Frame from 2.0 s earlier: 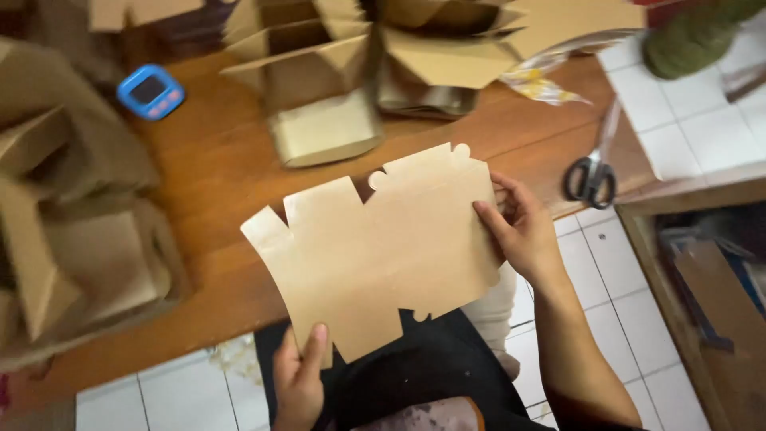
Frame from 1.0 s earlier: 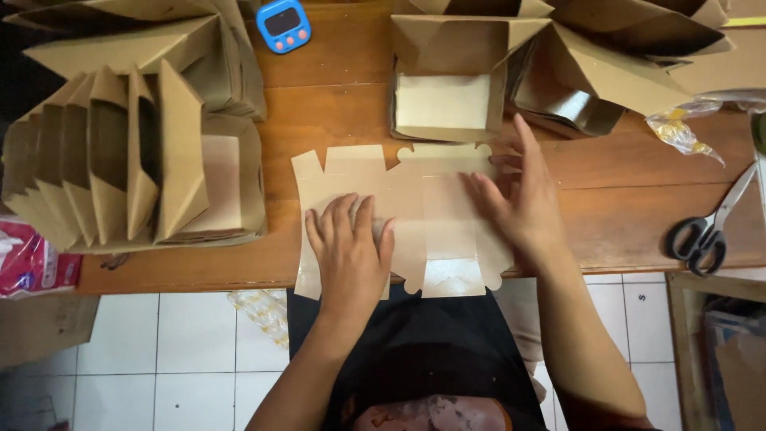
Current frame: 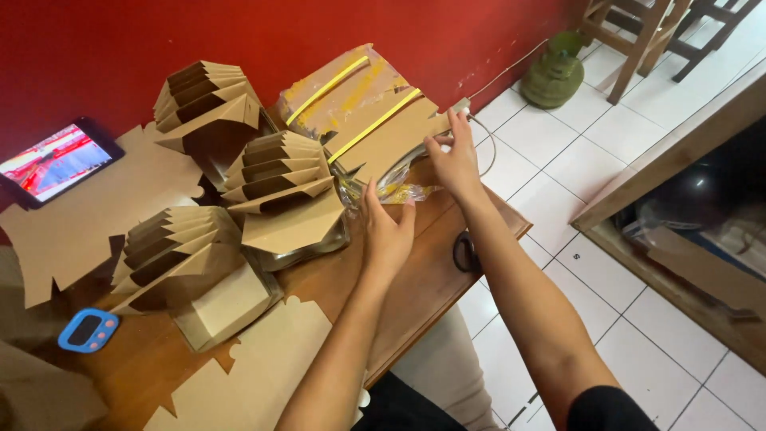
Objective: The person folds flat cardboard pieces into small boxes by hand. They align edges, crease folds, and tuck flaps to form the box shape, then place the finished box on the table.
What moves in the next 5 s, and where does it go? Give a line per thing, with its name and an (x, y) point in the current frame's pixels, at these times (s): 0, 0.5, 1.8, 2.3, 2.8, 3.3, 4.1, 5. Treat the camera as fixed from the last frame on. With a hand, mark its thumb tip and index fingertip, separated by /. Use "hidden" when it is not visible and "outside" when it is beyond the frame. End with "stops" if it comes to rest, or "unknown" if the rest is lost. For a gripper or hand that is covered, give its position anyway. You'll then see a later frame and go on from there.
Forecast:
flat die-cut cardboard blank: (389, 138) (386, 137) (388, 166) (387, 174) (439, 212) (364, 302) (259, 414) (249, 412)
left hand: (412, 204)/(374, 180) (410, 198)/(374, 174) (398, 228)/(377, 206) (387, 235)/(375, 217) (394, 269)/(404, 241) (307, 379)/(318, 346) outside outside
right hand: (426, 142)/(451, 109) (438, 131)/(450, 115) (456, 136)/(457, 133) (444, 147)/(454, 150) (504, 223)/(478, 193) (451, 246)/(451, 246) (319, 359)/(319, 320) (310, 345)/(310, 307)

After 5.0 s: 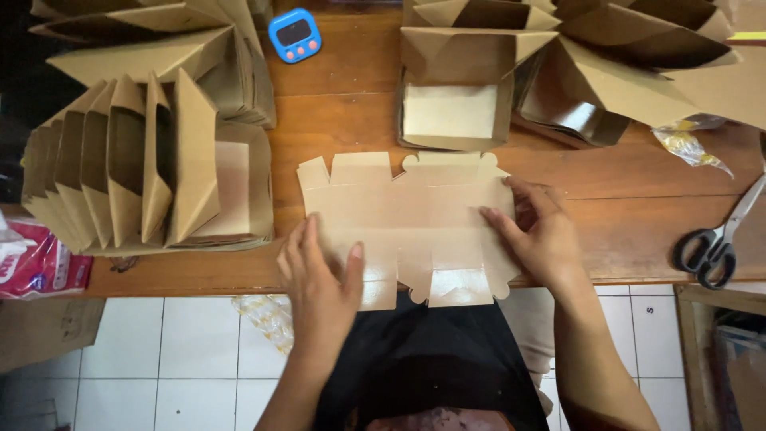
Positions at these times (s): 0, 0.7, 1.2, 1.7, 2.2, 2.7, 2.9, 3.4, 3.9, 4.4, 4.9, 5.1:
flat die-cut cardboard blank: (405, 227) (401, 230) (401, 230) (401, 230) (401, 230) (401, 230) (401, 230) (401, 230) (401, 230) (405, 231) (409, 211) (409, 202)
stack of nested cardboard boxes: (461, 66) (461, 66) (461, 66) (461, 66) (461, 66) (473, 75) (616, 167) (764, 157) (705, 141) stops
left hand: (359, 250)/(312, 215) (675, 207)/(667, 147) (664, 158)/(660, 91) (618, 232)/(636, 166) (408, 146)/(380, 124) (455, 223)/(411, 190) (544, 285)/(527, 244) (677, 252)/(649, 184) (673, 244)/(655, 195) (340, 282)/(319, 249) (365, 270)/(353, 239) (374, 283)/(358, 236)
right hand: (489, 214)/(508, 180) (673, 145)/(725, 124) (667, 105)/(721, 85) (628, 166)/(640, 153) (460, 165)/(476, 129) (509, 193)/(518, 187) (577, 239)/(590, 240) (700, 245)/(722, 241) (697, 206)/(759, 195) (484, 241)/(503, 203) (483, 211)/(501, 176) (477, 195)/(492, 167)

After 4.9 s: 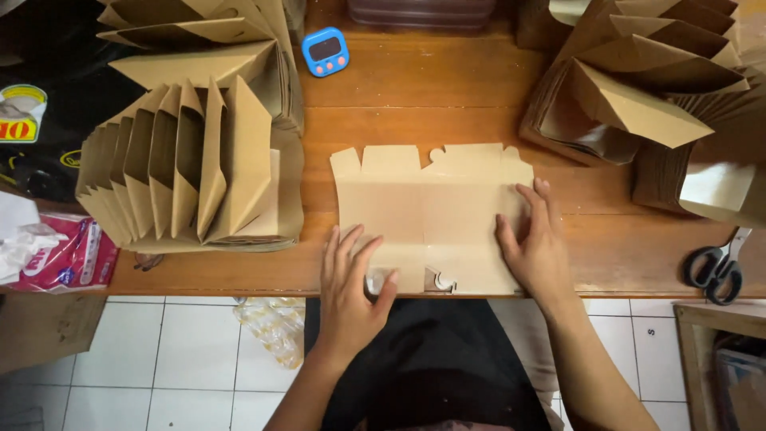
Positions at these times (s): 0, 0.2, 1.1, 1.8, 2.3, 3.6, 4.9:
flat die-cut cardboard blank: (431, 218) (430, 210) (438, 187) stops
left hand: (393, 273)/(381, 242) (397, 287)/(384, 240) (391, 264)/(380, 232) (392, 264)/(385, 231) (367, 245)/(383, 231) (386, 246)/(395, 219) (353, 240)/(359, 232)
right hand: (503, 220)/(521, 187) (497, 205)/(512, 179) (413, 262)/(415, 233) (560, 157)/(594, 132) (401, 260)/(399, 222) (406, 223)/(412, 181) (406, 233)/(393, 214)

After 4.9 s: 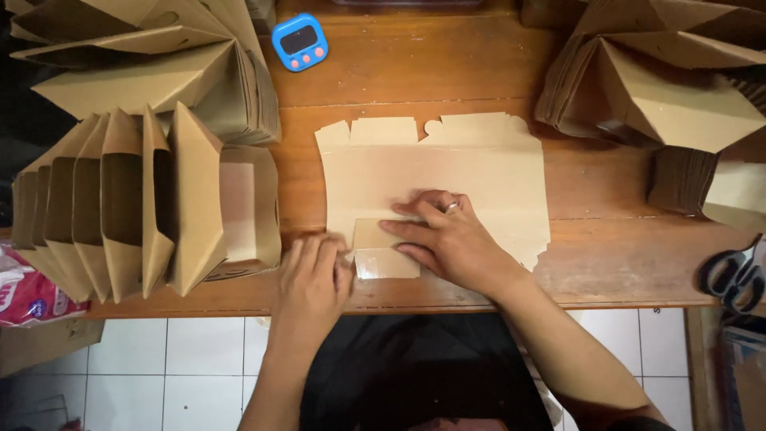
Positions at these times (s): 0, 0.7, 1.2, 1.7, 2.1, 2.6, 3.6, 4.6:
left hand: (340, 260)/(346, 251) (349, 238)/(348, 231) (363, 260)/(349, 242) (359, 252)/(350, 240) (357, 197)/(343, 173) (358, 156)/(335, 126) (344, 166)/(330, 134) (362, 172)/(351, 170)
right hand: (397, 250)/(383, 230) (396, 250)/(385, 230) (397, 249)/(383, 225) (383, 247)/(381, 231) (385, 254)/(384, 237) (387, 255)/(380, 237) (399, 259)/(385, 239) (395, 226)/(387, 215)

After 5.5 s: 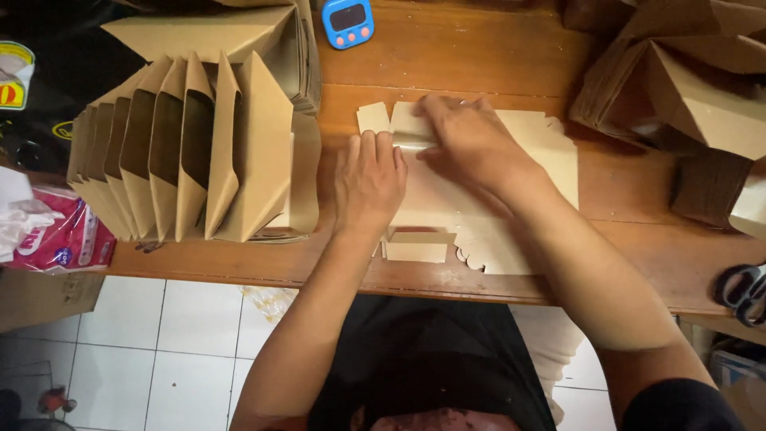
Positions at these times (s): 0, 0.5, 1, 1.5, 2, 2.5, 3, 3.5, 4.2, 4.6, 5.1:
left hand: (396, 147)/(386, 154) (399, 162)/(408, 153) (396, 168)/(407, 148) (394, 168)/(405, 147) (396, 167)/(404, 147) (395, 166)/(404, 147) (398, 166)/(407, 147) (404, 166)/(409, 151) (428, 239)/(447, 229) (423, 239)/(439, 236) (463, 268)/(479, 245)
right hand: (428, 158)/(425, 117) (424, 178)/(422, 162) (469, 148)/(470, 116) (472, 146)/(476, 114) (465, 155)/(478, 129) (467, 158)/(477, 120) (478, 155)/(473, 143) (459, 179)/(461, 158) (464, 282)/(466, 225) (473, 254)/(463, 239) (469, 240)/(484, 186)

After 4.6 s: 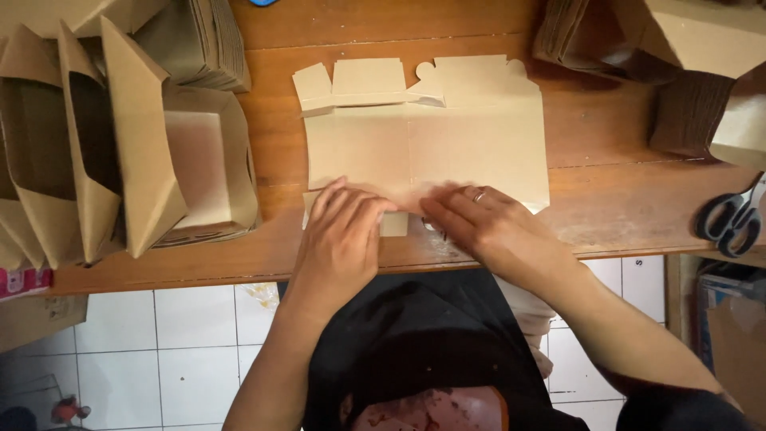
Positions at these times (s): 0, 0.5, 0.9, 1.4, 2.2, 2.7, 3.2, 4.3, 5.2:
left hand: (378, 216)/(396, 210) (427, 241)/(442, 213) (434, 226)/(439, 200) (463, 235)/(463, 215) (461, 195)/(467, 166) (468, 185)/(476, 145) (492, 218)/(483, 200) (501, 224)/(483, 193) (503, 225)/(481, 190)
right hand: (434, 225)/(422, 210) (434, 207)/(444, 147) (453, 215)/(464, 122) (502, 234)/(498, 222) (563, 169)/(558, 137) (491, 192)/(500, 142) (505, 184)/(526, 119) (461, 107)/(481, 67) (457, 109)/(480, 61)

